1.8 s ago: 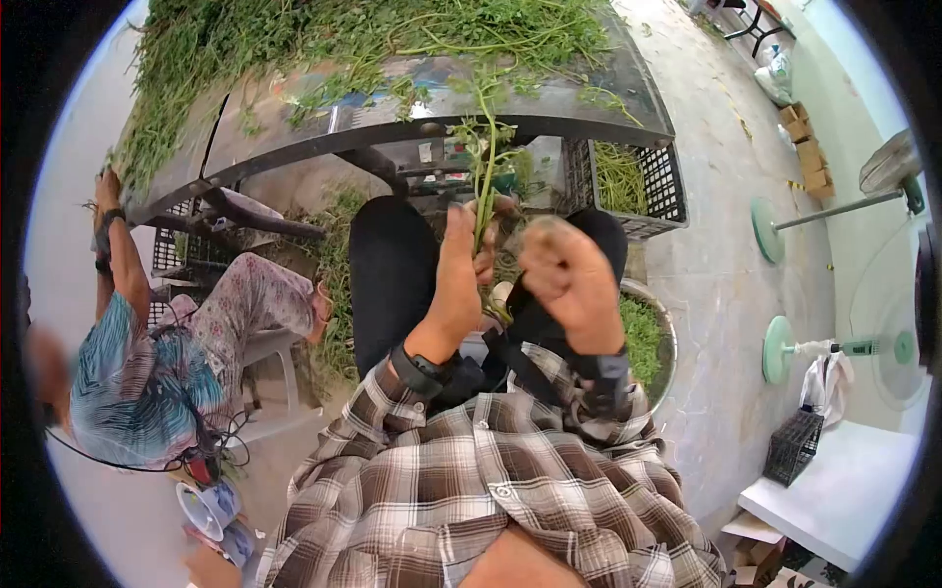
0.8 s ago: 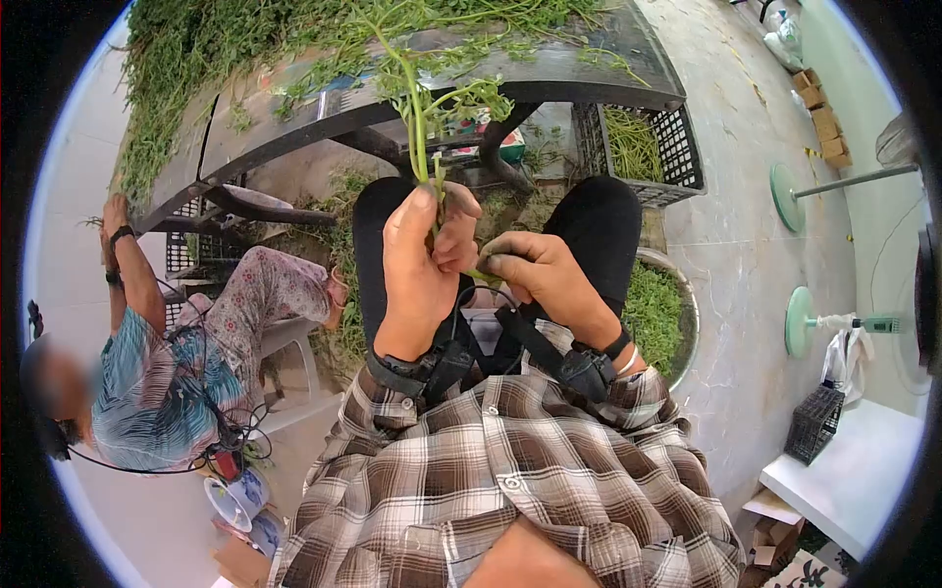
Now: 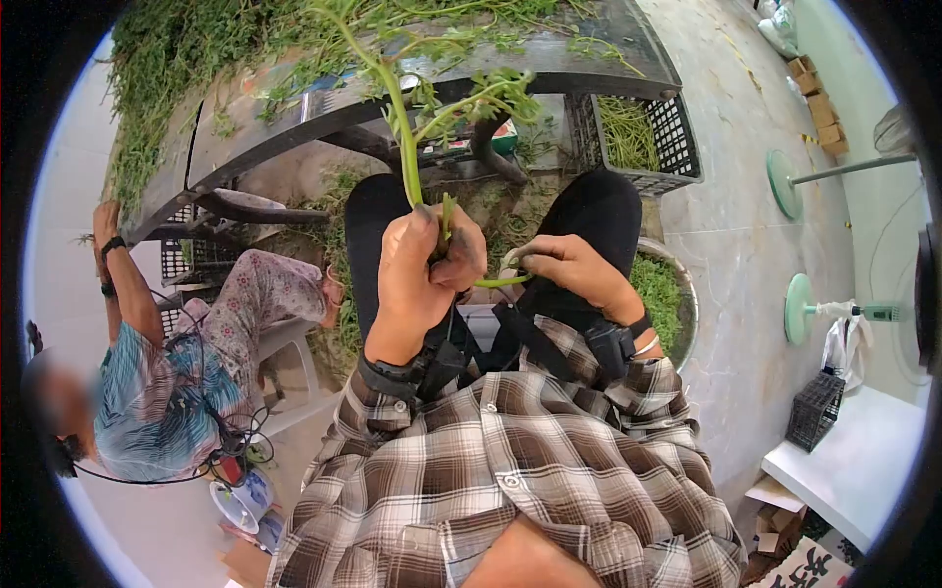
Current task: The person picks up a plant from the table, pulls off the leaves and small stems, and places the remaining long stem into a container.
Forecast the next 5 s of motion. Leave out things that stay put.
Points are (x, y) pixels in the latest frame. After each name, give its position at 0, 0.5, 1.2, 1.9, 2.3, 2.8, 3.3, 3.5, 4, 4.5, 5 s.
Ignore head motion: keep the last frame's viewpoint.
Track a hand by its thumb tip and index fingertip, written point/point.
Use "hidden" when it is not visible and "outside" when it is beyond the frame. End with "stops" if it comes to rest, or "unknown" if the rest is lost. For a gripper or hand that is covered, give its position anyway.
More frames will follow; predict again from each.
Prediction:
long green leafy plant stem: (419, 203) (420, 198) (481, 189) (512, 207) (486, 199) (499, 206) (502, 208) (513, 209) (518, 208) (548, 221) (527, 215)
left hand: (409, 207)/(472, 260) (415, 204)/(469, 256) (474, 213)/(509, 261) (522, 234)/(536, 233) (486, 208)/(501, 229) (507, 218)/(519, 239) (508, 225)/(527, 234) (517, 231)/(527, 244) (525, 221)/(527, 238) (550, 245)/(546, 266) (530, 235)/(537, 258)
right hand: (528, 261)/(522, 266) (568, 230)/(569, 238) (661, 215)/(642, 218) (523, 200)/(512, 196) (513, 202)/(505, 203) (521, 194)/(515, 205) (538, 195)/(525, 185) (549, 194)/(535, 180) (537, 209)/(531, 206) (577, 219)/(569, 229) (692, 304)/(690, 306)

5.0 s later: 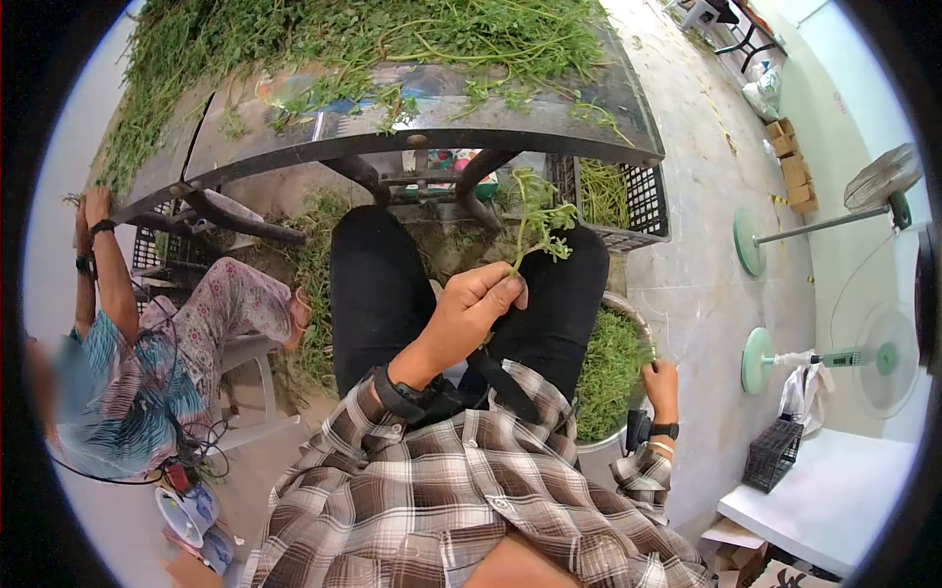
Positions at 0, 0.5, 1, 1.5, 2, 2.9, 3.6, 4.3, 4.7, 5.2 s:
long green leafy plant stem: (518, 265) (542, 283) (531, 275) (527, 273) (524, 275) (542, 295) (544, 273) (545, 252) (627, 207) (620, 215)
left hand: (520, 282)/(522, 304) (542, 308)/(535, 323) (538, 290)/(535, 297) (523, 283)/(520, 303) (518, 282)/(521, 301) (537, 306)/(537, 315) (473, 229)/(487, 239) (473, 241)/(484, 198) (477, 245)/(481, 210) (496, 268)/(505, 253)
right hand: (653, 354)/(650, 356) (560, 279)/(541, 282) (541, 268)/(531, 257) (543, 259)/(531, 266) (544, 260)/(529, 265) (568, 268)/(562, 285) (613, 311)/(611, 299) (504, 276)/(495, 265) (664, 212)/(645, 198) (643, 213)/(617, 202)

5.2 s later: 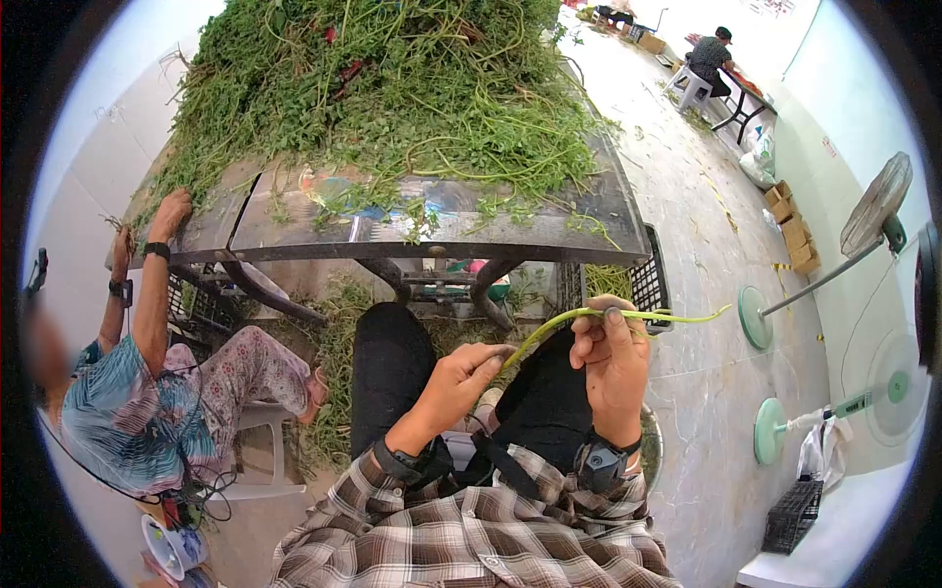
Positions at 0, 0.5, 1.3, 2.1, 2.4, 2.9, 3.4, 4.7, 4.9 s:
long green leafy plant stem: (601, 313) (595, 313) (587, 321) (515, 376) (509, 377) (540, 358) (710, 324) hidden hidden
left hand: (499, 361)/(508, 349) (505, 367)/(510, 357) (495, 355)/(498, 352) (421, 317)/(436, 315) (387, 308)/(399, 302) (441, 328)/(455, 323) (449, 335)/(461, 324) (390, 314)/(404, 293) (389, 294)/(404, 272)
right hand: (616, 311)/(596, 303) (608, 311)/(588, 304) (582, 316)/(565, 306) (533, 362)/(509, 370) (515, 370)/(495, 375) (540, 355)/(524, 350) (703, 317)/(695, 303) (618, 352)/(608, 350) (618, 352)/(608, 348)

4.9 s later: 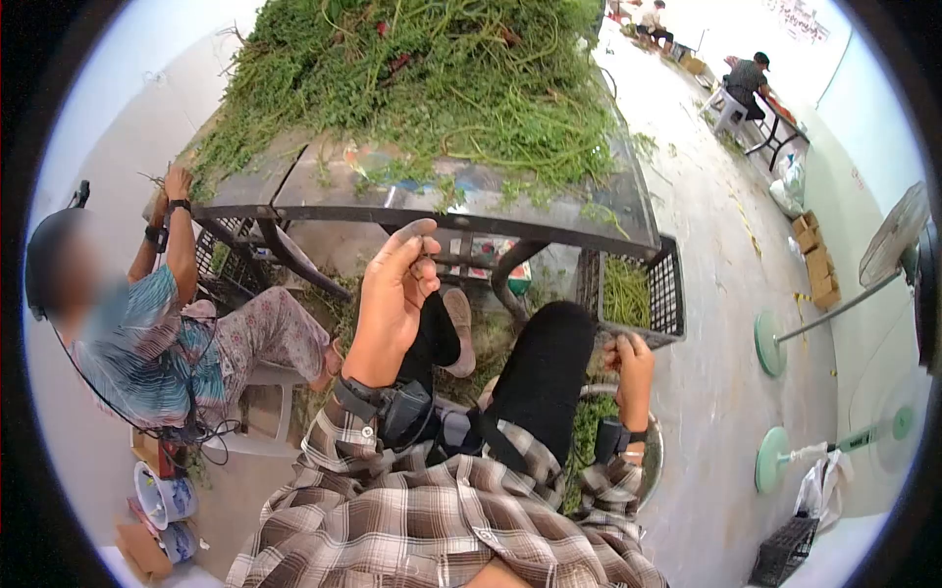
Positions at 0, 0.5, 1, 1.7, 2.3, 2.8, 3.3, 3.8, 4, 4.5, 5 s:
forked leafy plant with pale stem: hidden hidden (462, 5) (461, 32) (428, 50) (430, 97) (436, 111) (437, 113) (431, 108) (441, 114) (444, 110)
left hand: (413, 239)/(428, 225) (457, 126)/(472, 113) (409, 128)/(421, 116) (376, 137)/(388, 126) (408, 137)/(419, 126) (445, 141)/(464, 135) (464, 147)/(481, 139) (469, 144)/(484, 134) (476, 147)/(490, 137) (469, 142)/(484, 137) (482, 148)/(497, 154)
right hand: (621, 338)/(612, 333) (638, 308)/(629, 304) (577, 101)/(568, 106) (489, 40)/(501, 45) (500, 90)/(500, 101) (488, 189)/(489, 190) (496, 252)/(498, 250) (523, 218)/(522, 208) (523, 179)/(522, 173) (530, 185)/(531, 193) (536, 153)/(533, 150)

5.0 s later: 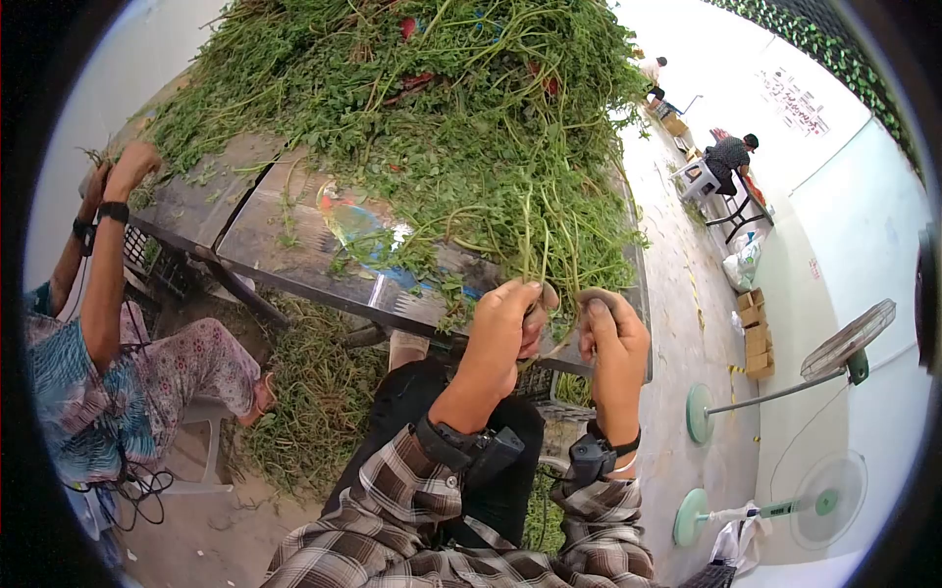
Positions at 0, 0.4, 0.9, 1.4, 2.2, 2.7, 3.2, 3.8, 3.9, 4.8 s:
small bunch of leafy sprigs: hidden hidden hidden hidden hidden hidden hidden (564, 321) (575, 324) (596, 302)
left hand: (534, 285)/(550, 300) (537, 288)/(540, 321) (531, 284)/(531, 321) (548, 284)/(546, 318) (556, 285)/(556, 301) (566, 296)/(565, 310) (561, 302)/(564, 311) (557, 293)/(567, 299) (556, 292)/(568, 296) (564, 301)/(573, 307)
right hand: (593, 307)/(584, 293) (557, 279)/(544, 252) (548, 293)/(540, 272) (573, 285)/(577, 287) (574, 286)/(569, 267) (593, 295)/(590, 274) (582, 307)/(577, 283) (581, 300)/(567, 296) (590, 289)/(574, 287) (592, 257)/(587, 238)

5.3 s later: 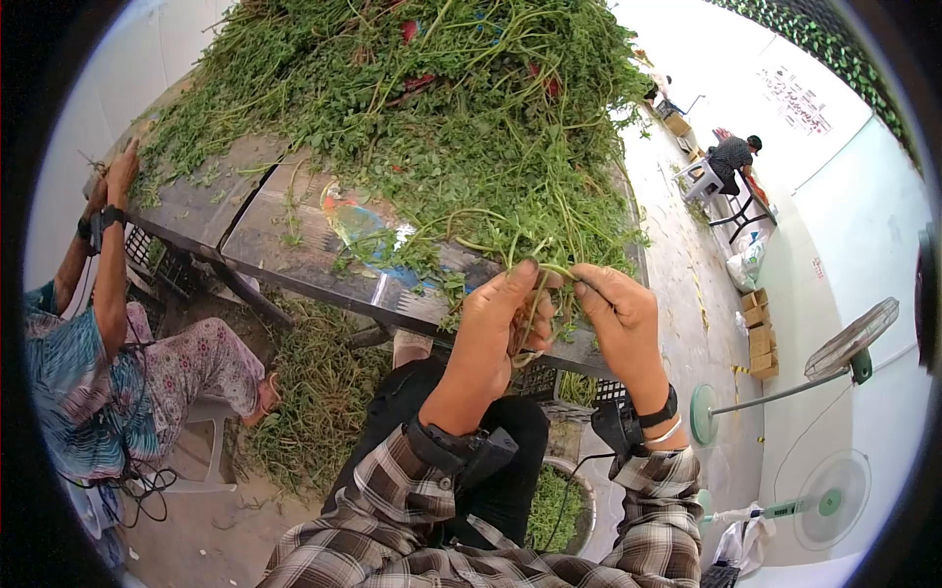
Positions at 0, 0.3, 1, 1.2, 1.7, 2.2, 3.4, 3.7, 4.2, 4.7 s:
forked leafy plant with pale stem: (537, 276) (536, 278) (550, 289) (552, 291) (550, 291) (542, 279) (526, 280) (527, 282) (520, 265) (562, 286)
small bunch of leafy sprigs: hidden hidden hidden hidden hidden (614, 305) (620, 310) (591, 307) (691, 258) (662, 449)
left hand: (524, 266)/(553, 282) (531, 277)/(552, 279) (567, 308)/(575, 294) (566, 314)/(570, 316) (566, 307)/(569, 311) (564, 293)/(569, 288) (560, 297)/(563, 292) (561, 302)/(564, 298) (544, 296)/(547, 291) (569, 300)/(570, 296)
right hand: (585, 289)/(581, 270) (593, 294)/(587, 279) (591, 289)/(578, 263) (577, 298)/(557, 259) (579, 292)/(573, 275) (623, 270)/(615, 261) (632, 269)/(620, 251) (594, 287)/(574, 261) (701, 255)/(697, 242) (675, 447)/(671, 444)

